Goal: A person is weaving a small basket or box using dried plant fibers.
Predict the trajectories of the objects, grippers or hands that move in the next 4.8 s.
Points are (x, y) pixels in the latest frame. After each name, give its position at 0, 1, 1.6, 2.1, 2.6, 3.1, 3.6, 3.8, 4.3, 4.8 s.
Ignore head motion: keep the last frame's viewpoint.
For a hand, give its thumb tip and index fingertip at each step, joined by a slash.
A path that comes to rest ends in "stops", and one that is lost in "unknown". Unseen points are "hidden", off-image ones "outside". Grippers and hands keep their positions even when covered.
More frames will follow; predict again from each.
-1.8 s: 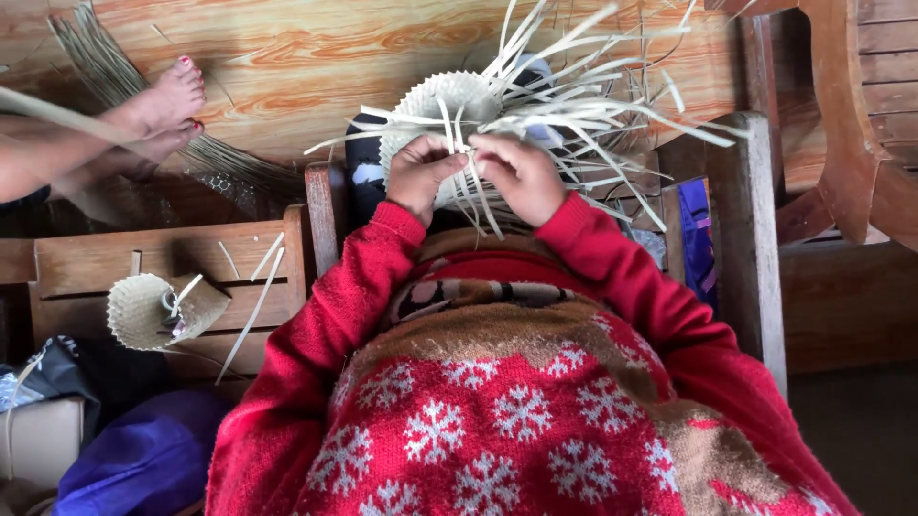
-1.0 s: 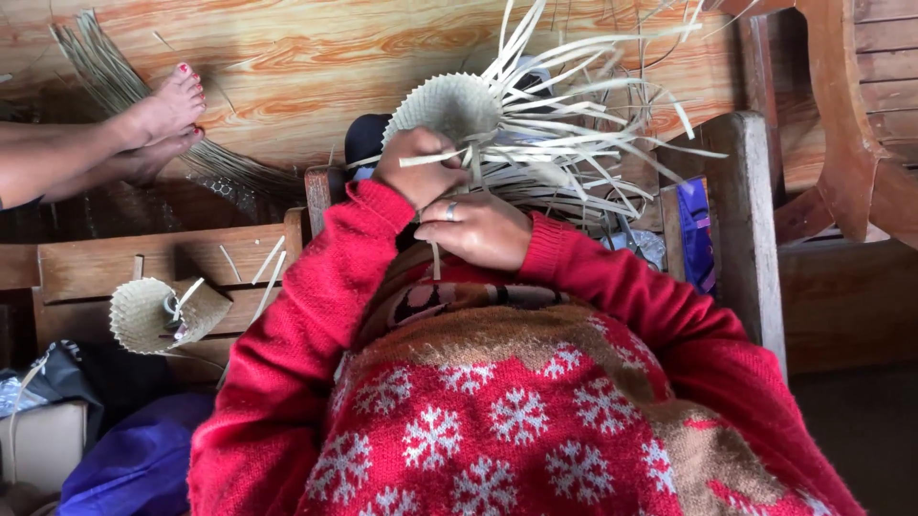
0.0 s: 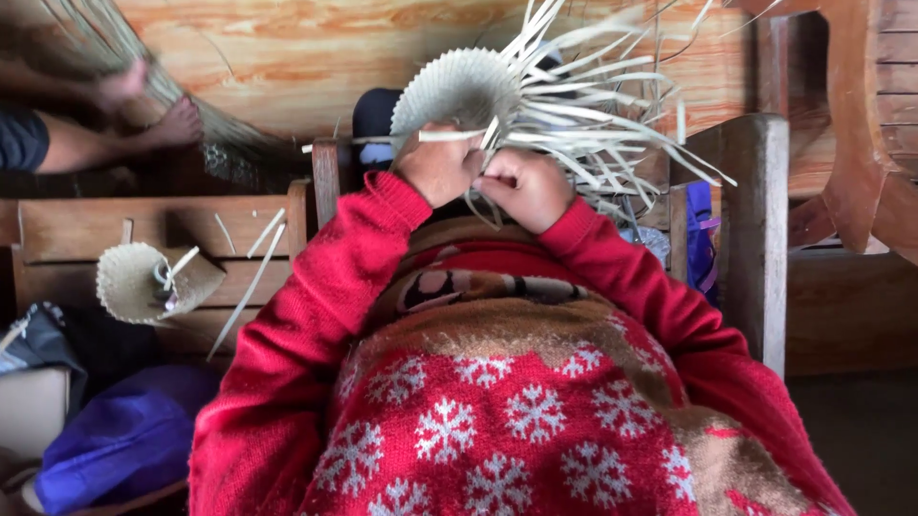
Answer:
partly woven straw basket with long loose strands: (470, 115) (445, 89) (453, 126) (468, 127) (467, 125) (460, 128) stops
left hand: (478, 153)/(486, 142) (461, 140)/(466, 133) (463, 163)/(468, 162) (456, 162)/(461, 168) (463, 161)/(463, 168) (468, 169)/(466, 176) (467, 164)/(464, 164) (430, 159)/(459, 162) (466, 146)/(474, 152) (473, 156)/(474, 160)
right hand: (476, 181)/(490, 187) (505, 129)/(492, 130) (504, 159)/(496, 157) (516, 163)/(506, 163) (526, 128)/(535, 141) (488, 160)/(486, 156) (482, 158)/(478, 155) (484, 152)/(477, 151) stops

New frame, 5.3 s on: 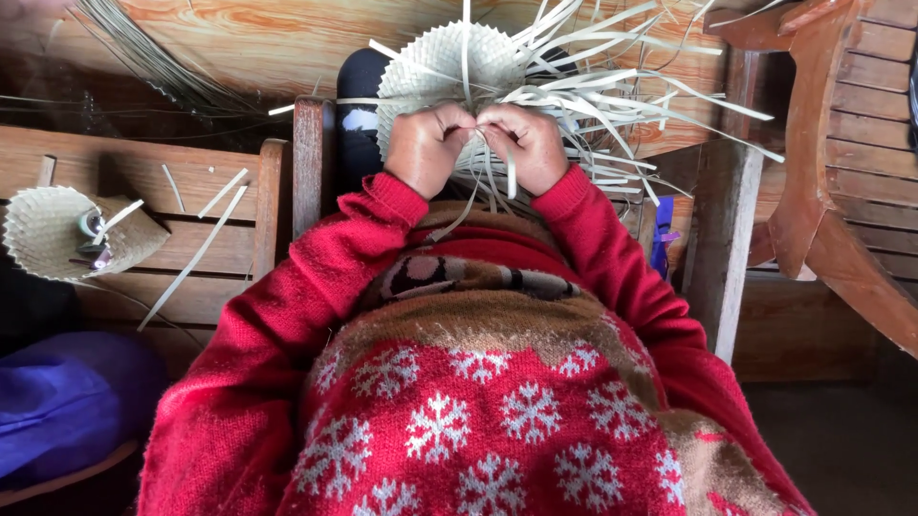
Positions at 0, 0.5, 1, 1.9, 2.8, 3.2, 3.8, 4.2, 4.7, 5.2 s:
left hand: (473, 130)/(477, 124) (471, 134)/(474, 126) (469, 132)/(475, 123) (477, 135)/(482, 128) (473, 127)/(475, 127) (481, 134)/(474, 137) (491, 137)/(492, 135) (485, 127)/(490, 122) (491, 133)/(492, 129) (487, 129)/(485, 131)
right hand: (484, 127)/(476, 127) (486, 128)/(478, 129) (515, 127)/(512, 125) (483, 162)/(498, 168) (487, 154)/(482, 150) (486, 176)/(493, 159) (505, 129)/(505, 127) (495, 159)/(497, 158) (507, 144)/(501, 142) (488, 155)/(495, 149)

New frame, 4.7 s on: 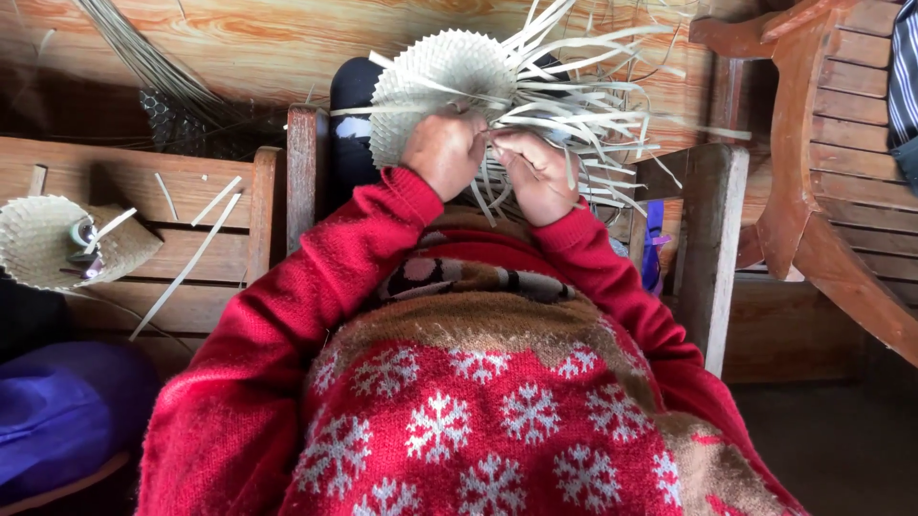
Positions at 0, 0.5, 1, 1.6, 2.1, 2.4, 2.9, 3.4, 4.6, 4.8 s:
left hand: (483, 139)/(485, 136) (479, 136)/(478, 137) (482, 133)/(473, 132) (483, 124)/(487, 118) (481, 130)/(486, 122) (479, 127)/(484, 118) (481, 131)/(485, 118) (485, 134)/(486, 126) (484, 112)/(500, 118) (487, 119)/(488, 124)
right hand: (499, 149)/(494, 148) (481, 161)/(488, 155) (548, 133)/(532, 148) (514, 128)/(512, 102) (500, 141)/(496, 131) (490, 161)/(484, 158) (529, 138)/(520, 113) (490, 124)/(494, 121) (495, 128)/(507, 124) (505, 127)/(507, 117)

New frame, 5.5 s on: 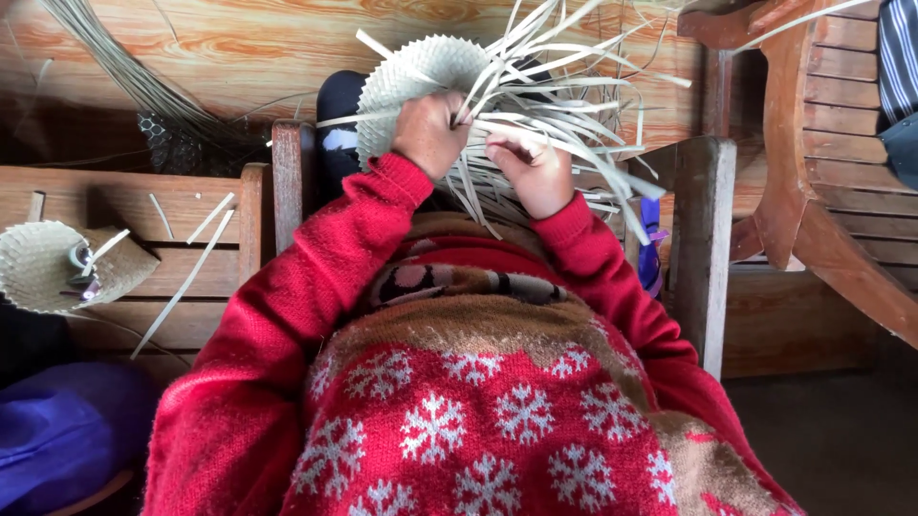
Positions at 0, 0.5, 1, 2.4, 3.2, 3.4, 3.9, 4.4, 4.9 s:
left hand: (455, 127)/(468, 133) (470, 137)/(466, 128) (449, 151)/(454, 161) (447, 140)/(430, 150) (439, 152)/(453, 143) (442, 154)/(449, 144) (457, 162)/(462, 150) (438, 157)/(446, 158) (438, 161)/(445, 165)
right hand: (488, 149)/(487, 143) (400, 214)/(388, 215) (388, 237)/(367, 232) (461, 164)/(457, 151) (465, 134)/(456, 159) (465, 131)/(462, 150) (491, 129)/(491, 116) (460, 153)/(466, 148) (457, 171)/(454, 167)

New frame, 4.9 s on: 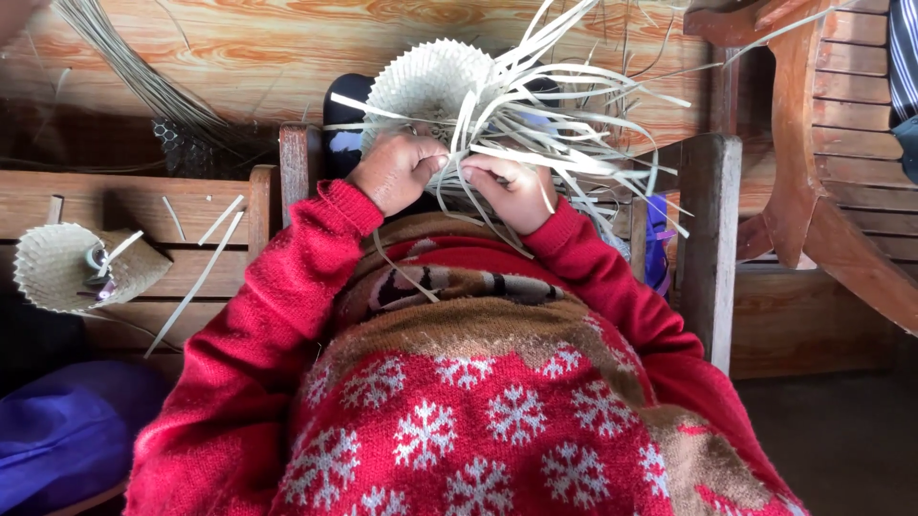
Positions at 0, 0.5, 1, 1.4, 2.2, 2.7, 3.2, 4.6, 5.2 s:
left hand: (442, 160)/(449, 165) (448, 150)/(450, 164) (449, 158)/(442, 165) (448, 155)/(440, 168) (448, 161)/(437, 177) (455, 154)/(438, 166) (455, 149)/(448, 158) stops
right hand: (460, 171)/(458, 166) (463, 157)/(458, 161) (480, 171)/(476, 169) (510, 138)/(522, 150) (475, 191)/(465, 186) (461, 183)/(458, 175) (530, 145)/(498, 147) (475, 187)/(468, 182) (474, 181)/(472, 186)

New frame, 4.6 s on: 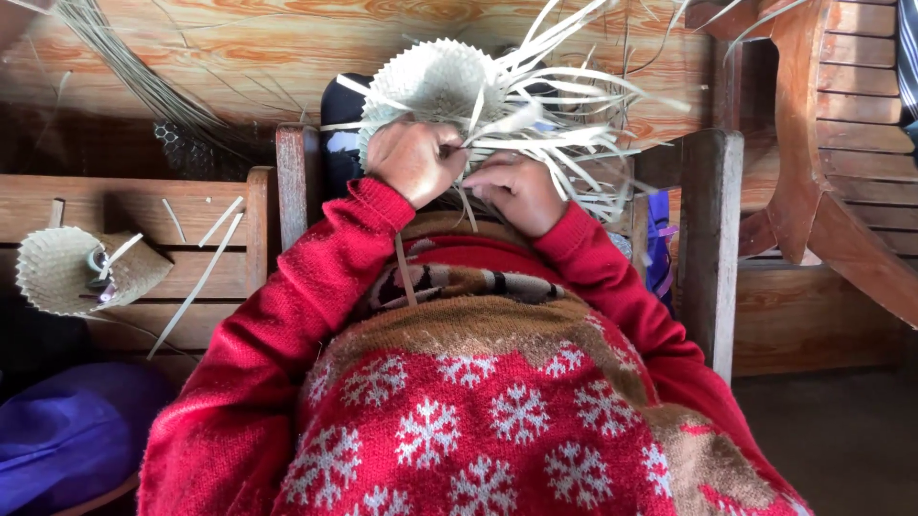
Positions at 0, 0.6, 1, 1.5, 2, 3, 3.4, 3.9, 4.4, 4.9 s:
left hand: (459, 155)/(458, 157) (460, 148)/(458, 150) (470, 153)/(464, 152) (464, 144)/(466, 132) (468, 149)/(470, 146) (461, 144)/(465, 144) (465, 146)/(458, 135) (445, 153)/(456, 137) (447, 140)/(452, 137) (456, 157)/(457, 138)
right hand: (473, 187)/(466, 182) (473, 181)/(471, 186) (501, 155)/(492, 159) (485, 148)/(465, 134) (484, 142)/(476, 139) (473, 165)/(461, 155) (493, 155)/(476, 149) (480, 180)/(463, 165) (485, 166)/(470, 158) (451, 181)/(449, 167)

